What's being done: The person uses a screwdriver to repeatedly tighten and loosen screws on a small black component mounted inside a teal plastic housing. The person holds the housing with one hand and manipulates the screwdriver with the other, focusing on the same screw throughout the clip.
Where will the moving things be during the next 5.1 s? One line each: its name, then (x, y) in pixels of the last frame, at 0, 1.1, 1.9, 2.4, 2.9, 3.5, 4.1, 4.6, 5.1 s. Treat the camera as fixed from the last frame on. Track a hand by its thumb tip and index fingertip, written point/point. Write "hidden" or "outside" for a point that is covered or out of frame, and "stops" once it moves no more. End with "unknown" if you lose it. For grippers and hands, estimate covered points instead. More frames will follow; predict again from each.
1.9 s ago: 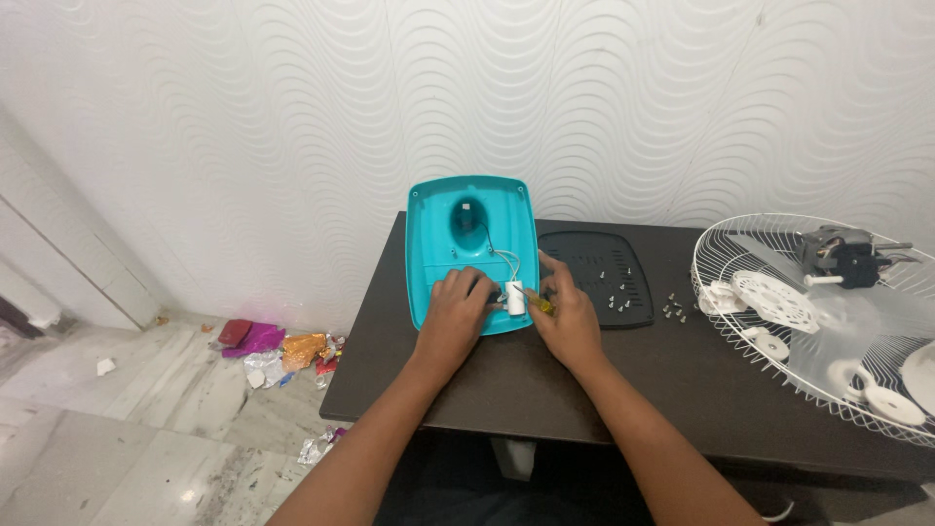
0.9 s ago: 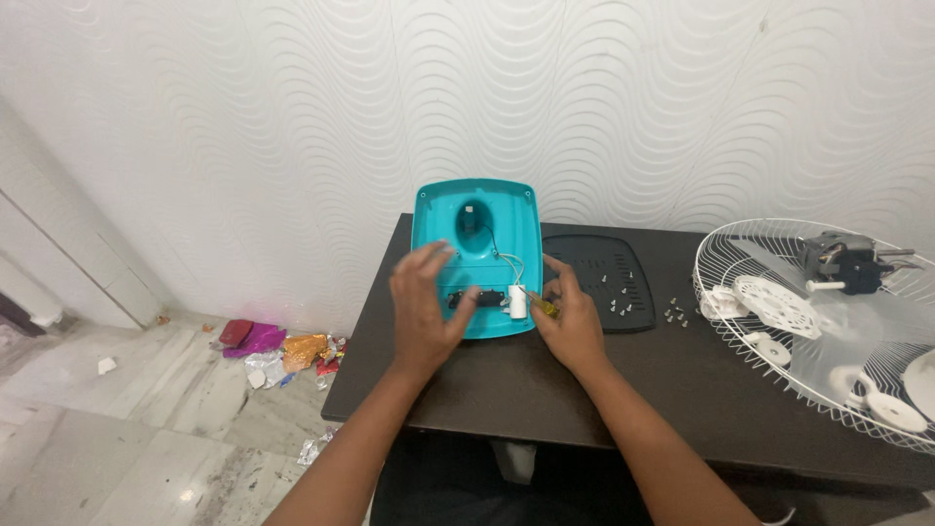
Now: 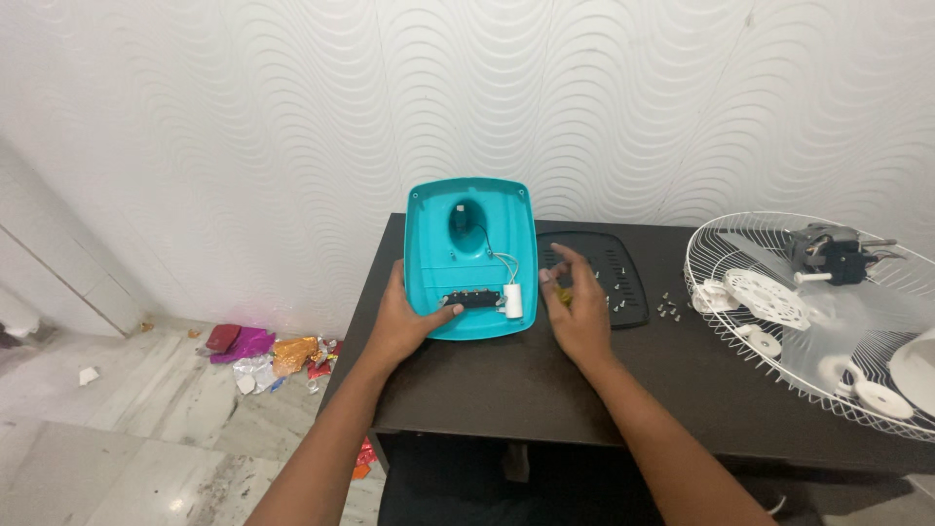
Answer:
yellow-handled screwdriver: (560, 292) (602, 243) (524, 313) (524, 312) (520, 314) (507, 314) (511, 317) stops
right hand: (544, 276)/(556, 248) (586, 260)/(596, 258) (508, 312)/(511, 300) (503, 315)/(508, 305) stops

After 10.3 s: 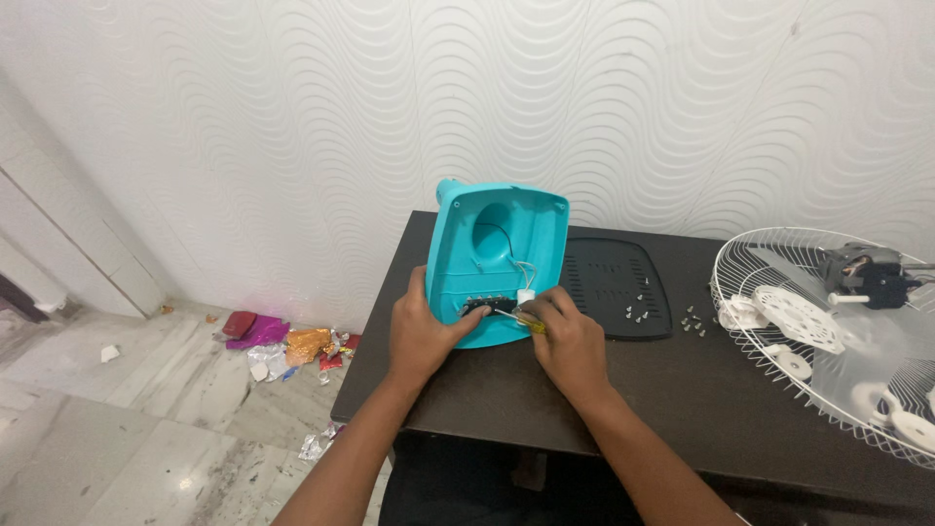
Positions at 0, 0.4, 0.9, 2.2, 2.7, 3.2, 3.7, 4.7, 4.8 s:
yellow-handled screwdriver: (523, 320) (527, 323) (534, 315) (517, 328) (518, 330) (544, 315) (669, 320) (656, 349) (657, 344)
right hand: (527, 319)/(525, 308) (530, 321)/(526, 312) (524, 319)/(528, 308) (515, 317)/(524, 308) (515, 322)/(519, 309) (531, 304)/(537, 294) (643, 309)/(639, 304) (644, 362)/(656, 360) (642, 350)/(651, 351)

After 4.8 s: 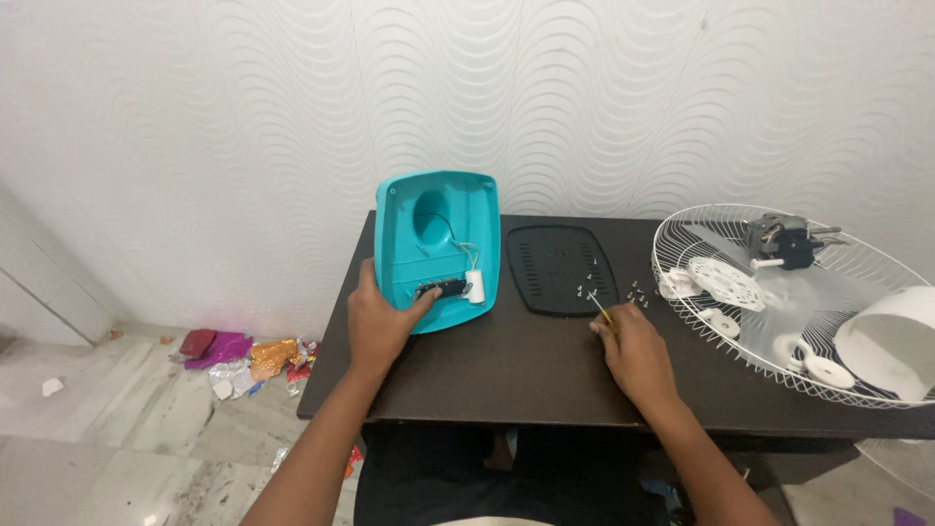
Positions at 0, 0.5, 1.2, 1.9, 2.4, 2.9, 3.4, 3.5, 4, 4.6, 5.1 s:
yellow-handled screwdriver: (606, 316) (504, 281) (500, 289) (490, 292) (490, 296) (490, 296) (487, 294) (485, 294) (499, 291) (491, 281) (490, 281)
right hand: (593, 322)/(602, 323) (487, 288)/(485, 279) (483, 295)/(480, 287) (474, 295)/(477, 288) (473, 295)/(477, 285) (472, 297)/(476, 287) (473, 295)/(475, 285) (472, 296)/(475, 286) (481, 289)/(492, 270) (500, 298)/(493, 282) (501, 295)/(490, 281)

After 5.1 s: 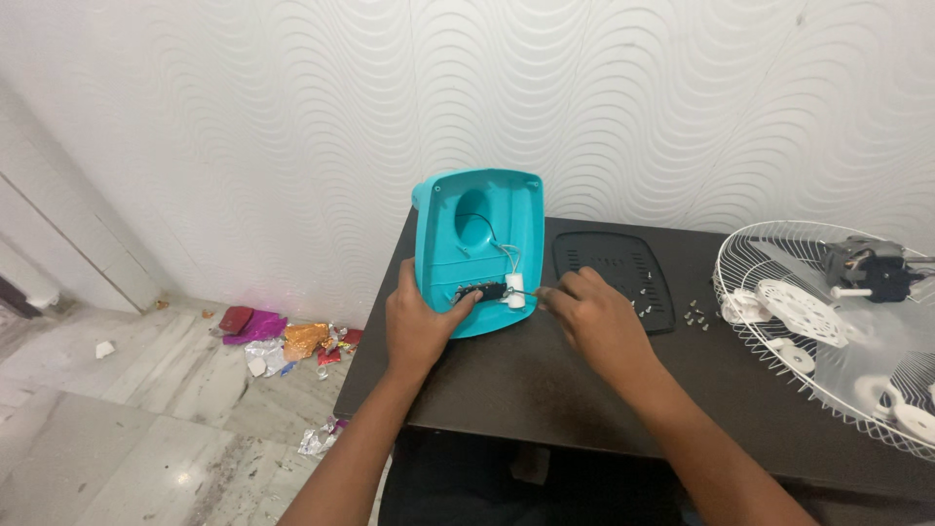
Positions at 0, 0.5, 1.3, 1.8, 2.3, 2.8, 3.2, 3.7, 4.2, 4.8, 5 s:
right hand: (550, 310)/(539, 295) (535, 309)/(546, 300) (528, 305)/(554, 312) (530, 312)/(550, 303) (530, 311)/(538, 292) (528, 303)/(552, 309) (530, 309)/(550, 305) (533, 302)/(552, 297) (532, 303)/(551, 301) (538, 308)/(531, 296) (528, 311)/(536, 300)

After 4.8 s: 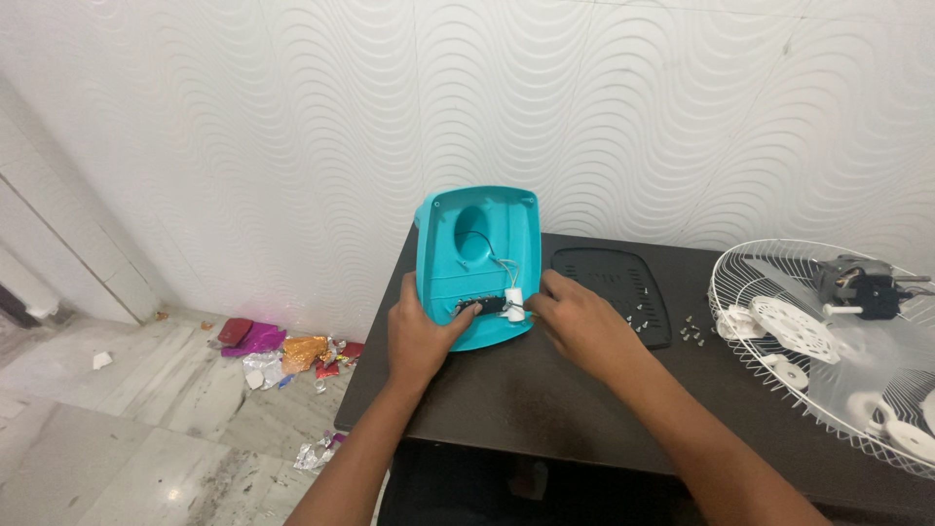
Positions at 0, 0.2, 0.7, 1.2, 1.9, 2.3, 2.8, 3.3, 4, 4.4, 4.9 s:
right hand: (538, 320)/(531, 308) (529, 322)/(537, 312) (529, 317)/(539, 314) (531, 311)/(541, 309) (531, 318)/(548, 320) (530, 320)/(544, 312) (528, 320)/(546, 313) (528, 320)/(551, 316) (525, 309)/(560, 313) (534, 314)/(538, 309) (543, 303)/(550, 294)

